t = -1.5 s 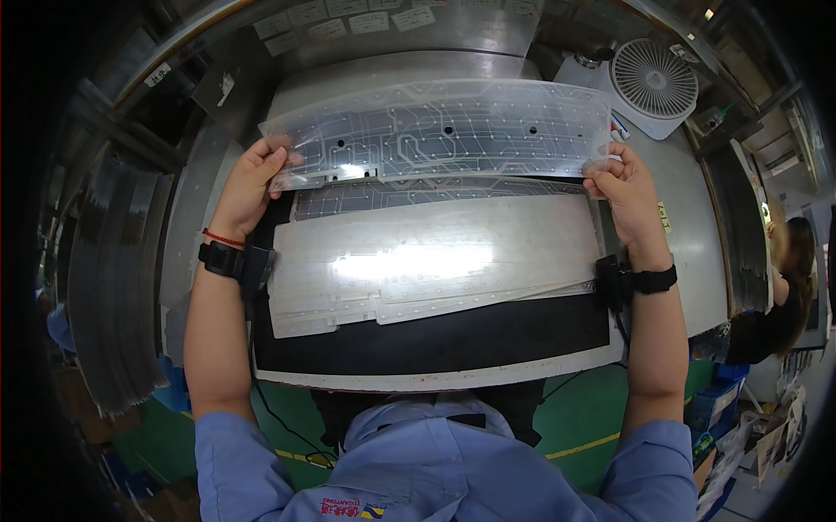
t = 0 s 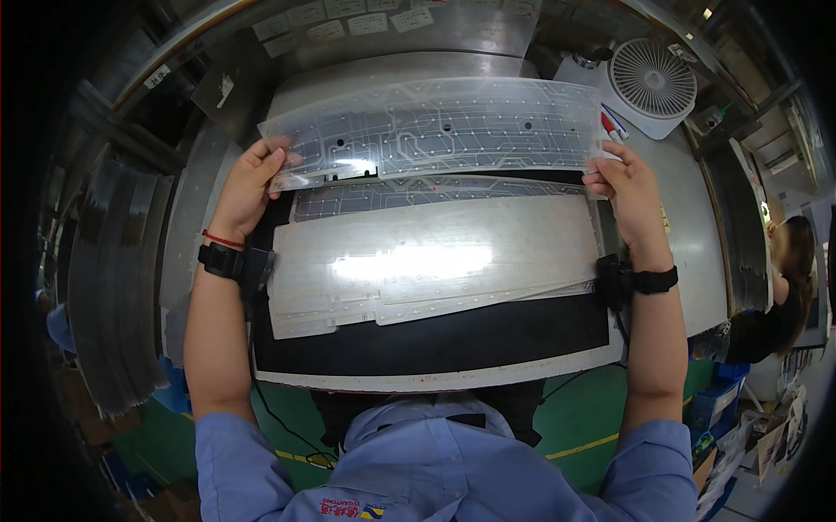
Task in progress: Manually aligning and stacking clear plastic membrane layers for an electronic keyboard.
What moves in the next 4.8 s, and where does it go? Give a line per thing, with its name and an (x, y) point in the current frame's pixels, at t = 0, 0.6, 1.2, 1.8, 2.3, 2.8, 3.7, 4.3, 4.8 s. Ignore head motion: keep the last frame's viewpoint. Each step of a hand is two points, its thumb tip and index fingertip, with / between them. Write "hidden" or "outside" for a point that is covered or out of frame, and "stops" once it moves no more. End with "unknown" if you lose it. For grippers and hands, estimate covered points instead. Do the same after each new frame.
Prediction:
clear keyboard membrane sheet with circuit traces: (435, 128) (435, 127) (443, 156) (442, 172) (438, 193) (446, 191) (441, 198) (440, 200) (441, 169)
left hand: (280, 150)/(292, 144) (279, 150)/(291, 145) (279, 150)/(288, 140) (290, 160)/(298, 142) (304, 170)/(305, 161) (310, 168)/(313, 158) (310, 166)/(319, 155) (304, 165)/(319, 164) (286, 153)/(297, 150)
right hand: (601, 156)/(596, 145) (605, 150)/(592, 153) (622, 146)/(607, 145) (602, 160)/(597, 146) (574, 185)/(582, 166) (565, 197)/(571, 164) (561, 218)/(557, 204) (562, 213)/(560, 199) (603, 150)/(596, 151)

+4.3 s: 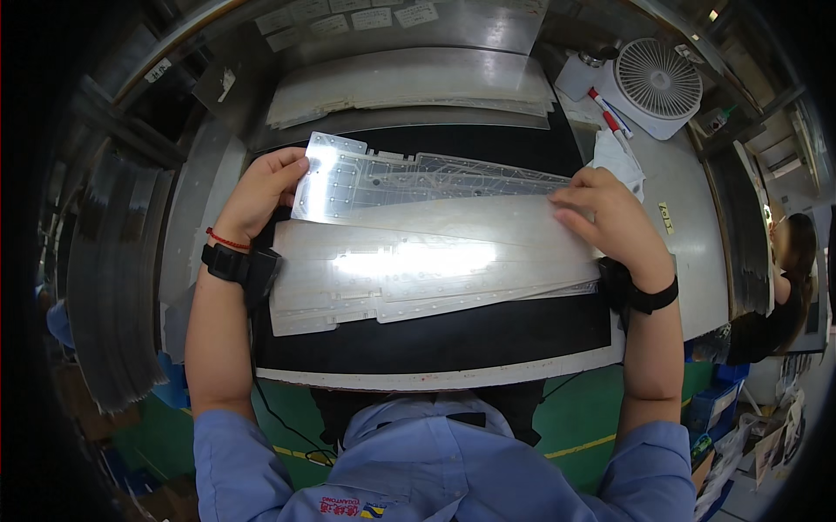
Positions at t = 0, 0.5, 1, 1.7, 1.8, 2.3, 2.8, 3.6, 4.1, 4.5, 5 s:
clear keyboard membrane sheet with circuit traces: (444, 197) (446, 166) (446, 158) (442, 182) (442, 183) (438, 190) (441, 182) (442, 130) (445, 133) (409, 81) (409, 81)
left hand: (306, 160)/(322, 160) (289, 148)/(300, 145) (287, 142)/(302, 139) (296, 150)/(309, 150) (296, 149)/(310, 148) (294, 147)/(313, 145) (294, 148)/(307, 145) (265, 134)/(277, 136) (284, 142)/(288, 137) (265, 132)/(276, 124) (307, 172)/(317, 166)
right hand: (567, 213)/(565, 198) (609, 150)/(602, 151) (612, 149)/(603, 164) (558, 228)/(551, 184) (556, 232)/(548, 189) (557, 225)/(550, 195) (602, 169)/(614, 172) (628, 144)/(612, 149) (615, 155)/(613, 137) (581, 190)/(580, 171) (589, 170)/(580, 167)

